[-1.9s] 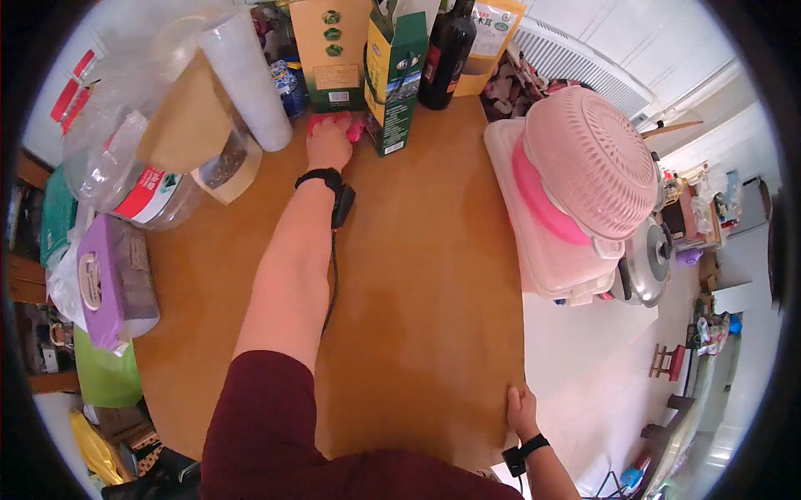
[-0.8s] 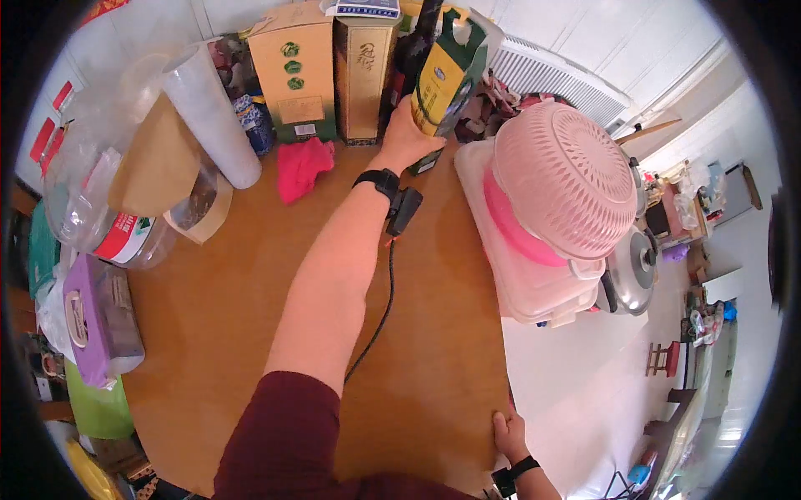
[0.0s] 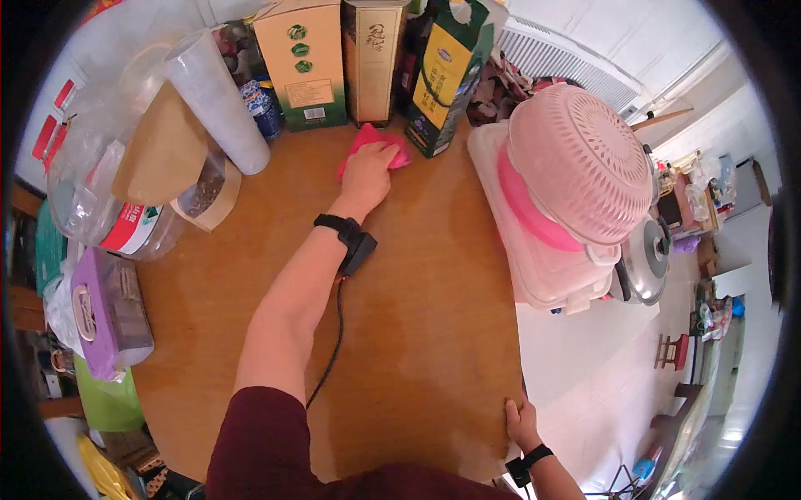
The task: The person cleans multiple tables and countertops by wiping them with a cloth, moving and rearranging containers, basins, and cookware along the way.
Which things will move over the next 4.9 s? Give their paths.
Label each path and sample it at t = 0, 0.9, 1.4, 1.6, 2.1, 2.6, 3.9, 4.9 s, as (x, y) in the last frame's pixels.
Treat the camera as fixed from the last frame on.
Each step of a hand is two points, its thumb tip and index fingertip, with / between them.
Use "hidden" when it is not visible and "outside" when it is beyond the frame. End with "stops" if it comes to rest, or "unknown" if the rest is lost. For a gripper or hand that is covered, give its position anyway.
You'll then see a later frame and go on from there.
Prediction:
pink cleaning cloth: (373, 147) (450, 301) outside outside (229, 439) (139, 361) (139, 361) (180, 236)
left hand: (378, 163)/(389, 142) (427, 309)/(446, 291) outside/(470, 498) outside (243, 444)/(208, 424) (199, 263)/(173, 242) (223, 311)/(193, 276) (202, 244)/(202, 227)

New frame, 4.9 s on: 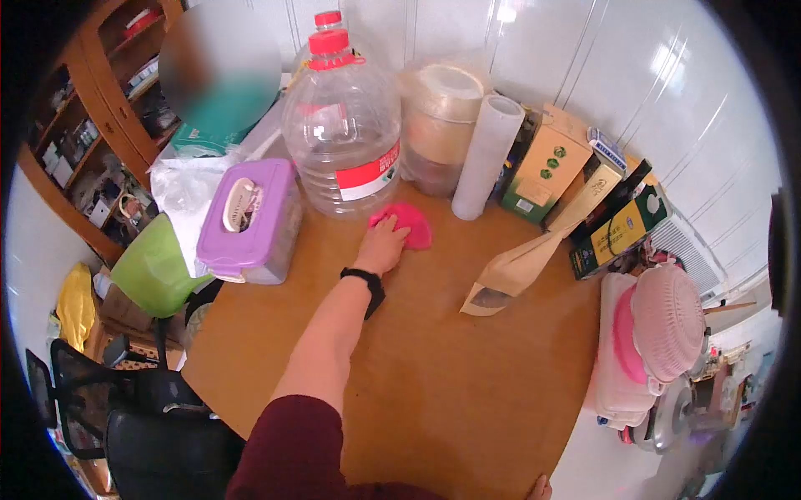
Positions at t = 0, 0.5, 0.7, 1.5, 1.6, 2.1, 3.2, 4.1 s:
pink cleaning cloth: (404, 225) (345, 349) (346, 312) (370, 243) (387, 232) (429, 268) (345, 307) (345, 307)
large clear water jug with red label: (344, 131) (344, 131) (344, 131) (344, 131) (344, 131) (344, 131) (353, 130) (363, 192)
left hand: (400, 241)/(406, 229) (344, 368)/(351, 349) (341, 328)/(348, 310) (367, 257)/(377, 244) (383, 244)/(393, 232) (412, 284)/(426, 273) (311, 162)/(321, 164) (229, 252)/(219, 257)

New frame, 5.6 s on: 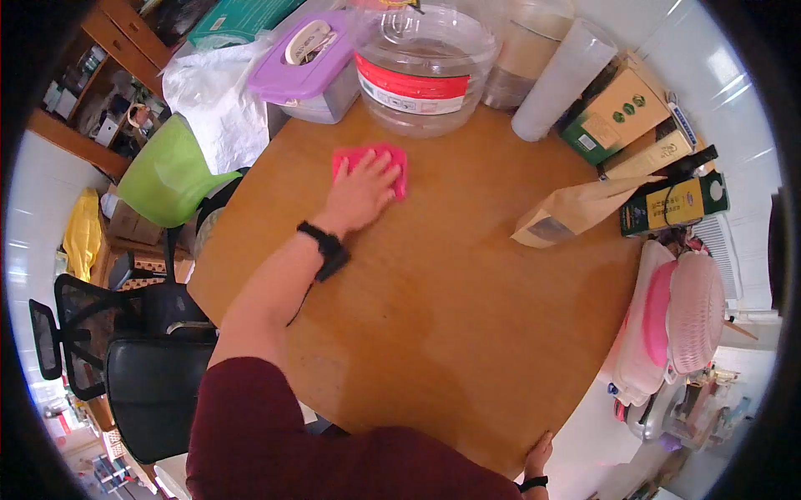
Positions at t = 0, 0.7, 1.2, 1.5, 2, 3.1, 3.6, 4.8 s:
pink cleaning cloth: (372, 167) (317, 183) (444, 418) (274, 345) (401, 319) (401, 319) (401, 319) (435, 158)
brown paper pouch with window: (571, 211) (571, 211) (571, 211) (571, 211) (571, 211) (213, 19) outside outside
left hand: (389, 195)/(395, 170) (343, 207)/(337, 185) (427, 456)/(448, 447) (292, 376)/(296, 363) (462, 343)/(464, 298) (181, 56)/(202, 52) (317, 49)/(288, 32) (466, 189)/(463, 168)

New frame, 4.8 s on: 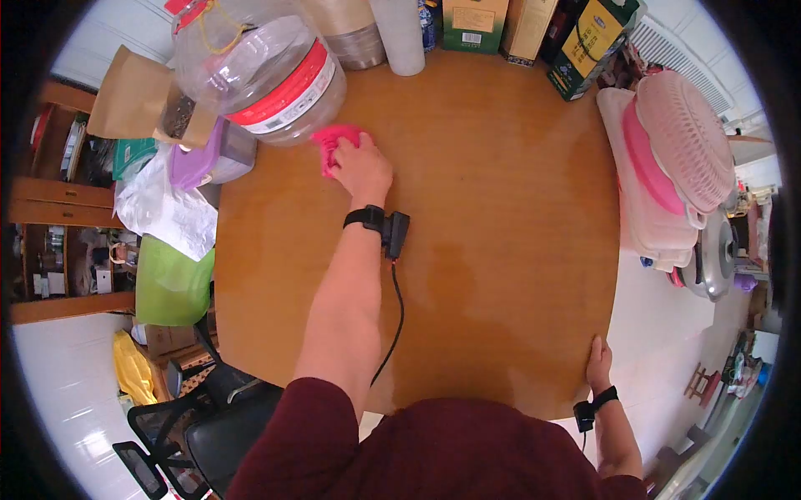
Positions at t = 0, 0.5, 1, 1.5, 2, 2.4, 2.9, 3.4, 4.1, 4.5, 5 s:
pink cleaning cloth: (337, 145) (386, 119) (491, 312) (469, 396) (537, 202) (584, 302) (600, 410) (577, 245) (579, 390) (598, 260) (653, 244)
left hand: (373, 153)/(362, 137) (404, 143)/(391, 111) (488, 355)/(511, 322) (467, 429)/(490, 411) (549, 224)/(543, 194) (584, 339)/(600, 310) (599, 429)/(611, 416) (597, 263)/(592, 247) (593, 399)/(592, 390) (618, 276)/(616, 260) (660, 263)/(666, 248)
right hand: (597, 338)/(588, 337) (597, 337)/(588, 336) (594, 336)/(589, 336) (596, 398)/(597, 382) (597, 441)/(593, 437) (610, 434)/(603, 432) (647, 422)/(640, 420) (655, 424)/(650, 426) (678, 357)/(682, 348) (680, 335)/(693, 313) (680, 335)/(694, 310)

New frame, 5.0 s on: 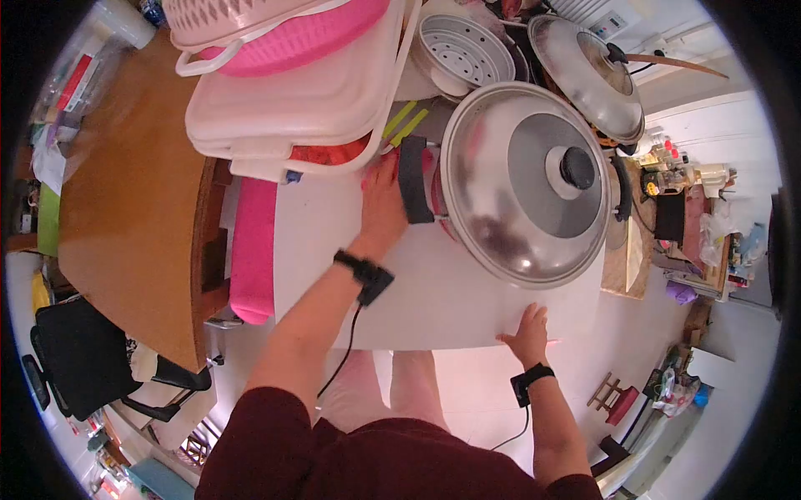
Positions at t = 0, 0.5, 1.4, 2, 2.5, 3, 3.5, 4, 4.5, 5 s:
pink cleaning cloth: (394, 169) (416, 282) (460, 318) (542, 353) (559, 304) (573, 319) (563, 210) (560, 210) (556, 223) (556, 223)
folded cream steamer mat: (632, 256) (632, 256) (632, 256) (632, 256) (632, 256) (632, 256) (632, 256) (634, 246) (651, 252) (661, 271)
left hand: (402, 198)/(407, 171) (424, 312)/(435, 297) (452, 322)/(462, 310) (543, 359)/(554, 347) (564, 317)/(572, 305) (582, 335)/(589, 327) (580, 238)/(584, 213) (582, 237)/(583, 210) (640, 255)/(649, 227) (586, 175)/(564, 138)
right hand: (502, 338)/(536, 303) (500, 340)/(534, 304) (501, 338)/(534, 304) (570, 342)/(577, 330) (595, 302)/(581, 302) (594, 305)/(578, 303) (617, 297)/(617, 295) (623, 267)/(627, 257) (664, 257)/(666, 249) (680, 272)/(678, 261)

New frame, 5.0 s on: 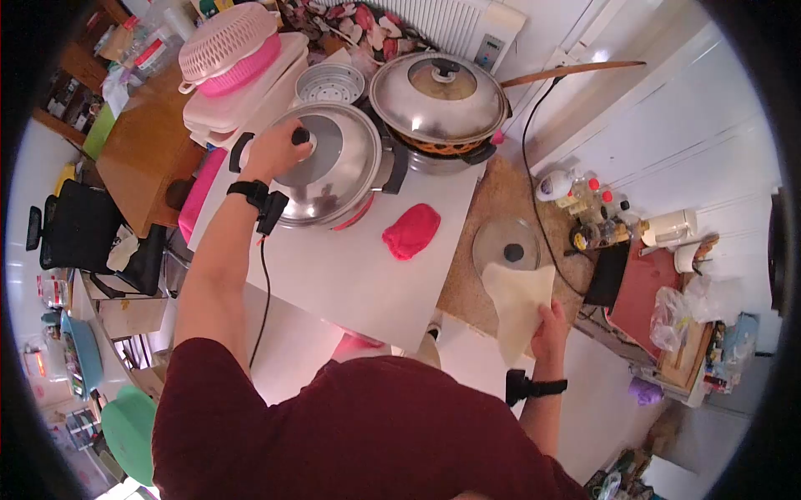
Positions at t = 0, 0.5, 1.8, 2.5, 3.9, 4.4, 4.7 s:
pink cleaning cloth: (411, 230) (411, 230) (411, 230) (411, 230) (450, 193) (392, 208) (344, 285)
steel domed pot lid with black knob: (319, 160) (179, 134) (314, 159) stops
folded cream steamer mat: (518, 304) (397, 193) (352, 202) stops
glass lid with black knob: (507, 249) (507, 249) (507, 249) (511, 253) (519, 337) (517, 317) (493, 277)
left hand: (306, 145)/(299, 125) (146, 127)/(154, 120) (323, 152)/(326, 122) (417, 350)/(415, 330) (458, 215)/(459, 199) (401, 222)/(398, 204) (361, 299)/(354, 278)
right hand: (540, 306)/(543, 294) (424, 189)/(435, 162) (448, 338)/(449, 334) (513, 259)/(515, 242) (530, 347)/(531, 333) (527, 326)/(527, 312) (505, 284)/(502, 266)

